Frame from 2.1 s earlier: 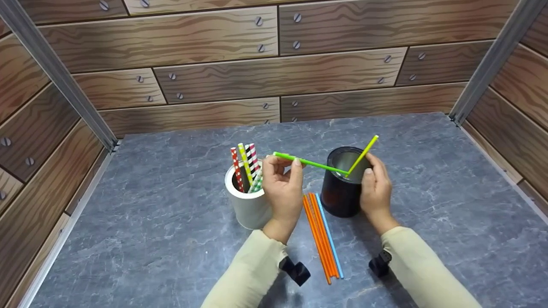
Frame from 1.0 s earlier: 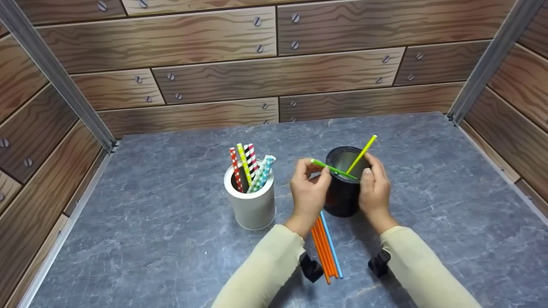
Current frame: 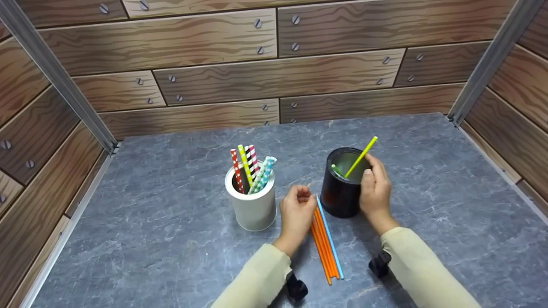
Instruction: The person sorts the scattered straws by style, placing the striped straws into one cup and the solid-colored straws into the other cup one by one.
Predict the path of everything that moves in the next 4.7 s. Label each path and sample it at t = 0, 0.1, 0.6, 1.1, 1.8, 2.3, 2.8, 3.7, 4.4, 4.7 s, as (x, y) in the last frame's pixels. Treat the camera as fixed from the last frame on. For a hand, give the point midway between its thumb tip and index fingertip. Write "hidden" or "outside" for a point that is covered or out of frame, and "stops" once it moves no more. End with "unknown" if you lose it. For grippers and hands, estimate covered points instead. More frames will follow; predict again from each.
orange straw: (318, 240) (318, 240) (318, 240) (316, 241) (310, 241) (306, 239) (307, 232) (313, 218) (319, 182) (313, 167)
left hand: (319, 197) (318, 201) (316, 213) (317, 210) (320, 210) (322, 205) (319, 199) (316, 179) (303, 157) (289, 150)

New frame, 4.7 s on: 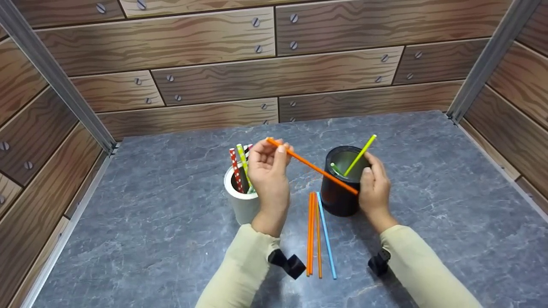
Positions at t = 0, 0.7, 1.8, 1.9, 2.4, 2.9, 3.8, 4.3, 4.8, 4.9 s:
orange straw: (313, 166) (315, 162) (335, 167) stops
left hand: (288, 149) (300, 159) (322, 176) (321, 180) (316, 206) (316, 222) (318, 222) (316, 219) (319, 211) (319, 208)

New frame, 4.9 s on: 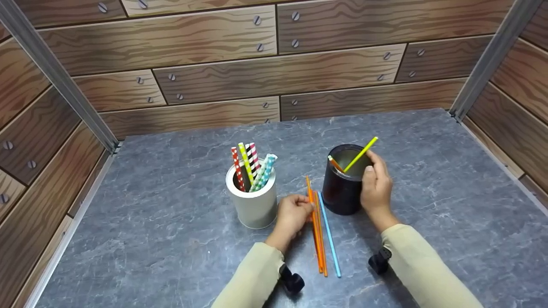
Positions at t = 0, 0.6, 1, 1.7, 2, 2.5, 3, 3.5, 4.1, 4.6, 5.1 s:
orange straw: (314, 225) (317, 200) (316, 180) (301, 154) (305, 155) (315, 159) (336, 164) stops
left hand: (321, 207) (319, 186) (316, 170) (301, 154) (305, 156) (317, 161) (324, 166) (321, 174) (321, 193) (318, 208) (318, 213)

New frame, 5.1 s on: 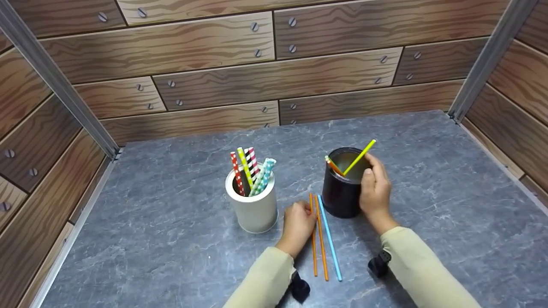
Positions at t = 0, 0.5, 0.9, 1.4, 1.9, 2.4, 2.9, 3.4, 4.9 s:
orange straw: (313, 234) (311, 235) (311, 235) (308, 232) (313, 227) (314, 208) (313, 182) (299, 158) (356, 175)
left hand: (318, 216) (318, 218) (318, 218) (319, 215) (317, 207) (313, 190) (312, 170) (293, 156) (334, 181)

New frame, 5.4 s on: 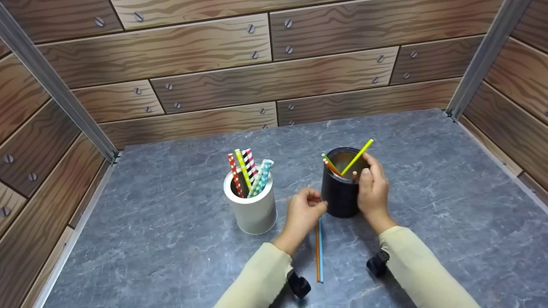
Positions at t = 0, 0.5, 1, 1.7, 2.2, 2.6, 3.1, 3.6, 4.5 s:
light blue straw: (321, 240) (321, 240) (321, 240) (321, 238) (317, 236) (316, 232) (317, 222) (315, 206) (305, 168)
left hand: (329, 204) (325, 217) (323, 221) (326, 219) (321, 217) (319, 215) (317, 204) (315, 189) (300, 160)

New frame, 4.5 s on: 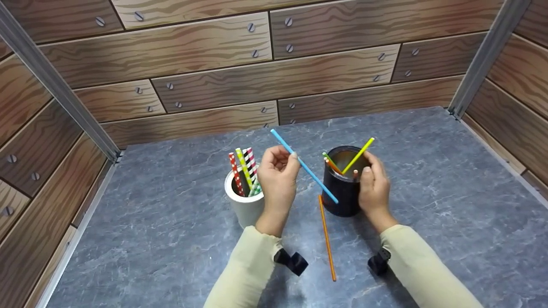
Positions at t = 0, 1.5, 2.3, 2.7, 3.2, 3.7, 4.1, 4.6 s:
light blue straw: (305, 167) (357, 169) stops
left hand: (301, 159) (321, 170) (332, 199) (331, 210) (330, 220) (327, 218) (326, 220) (324, 214)

